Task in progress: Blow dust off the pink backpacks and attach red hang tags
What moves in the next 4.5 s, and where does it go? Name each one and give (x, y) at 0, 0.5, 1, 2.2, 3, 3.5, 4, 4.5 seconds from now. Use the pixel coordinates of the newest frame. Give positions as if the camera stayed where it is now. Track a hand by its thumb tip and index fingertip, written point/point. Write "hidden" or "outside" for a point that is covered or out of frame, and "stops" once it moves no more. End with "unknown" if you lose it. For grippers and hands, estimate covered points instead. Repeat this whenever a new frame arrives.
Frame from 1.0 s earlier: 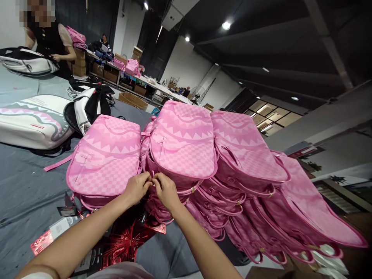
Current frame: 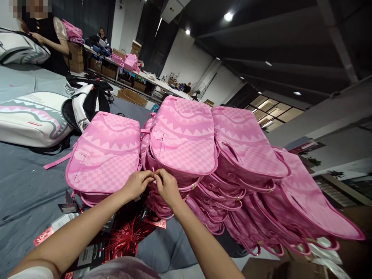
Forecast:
dark red hang tag with string: hidden hidden hidden (187, 262) (197, 252) (194, 245) (197, 250) (198, 245)
dark hang tag with white label: hidden (146, 197) (144, 203) (136, 176) hidden hidden hidden hidden
left hand: (152, 178)/(153, 180) (152, 180)/(153, 179) (152, 180)/(154, 175) (176, 258)/(178, 253) (194, 229)/(189, 221) (186, 230)/(186, 220) (190, 226)/(187, 227) (195, 239)/(195, 242)
right hand: (156, 175)/(154, 177) (156, 177)/(154, 177) (155, 178)/(152, 175) (201, 270)/(195, 266) (205, 248)/(200, 244) (197, 234)/(193, 228) (195, 237)/(193, 240) (195, 228)/(191, 223)

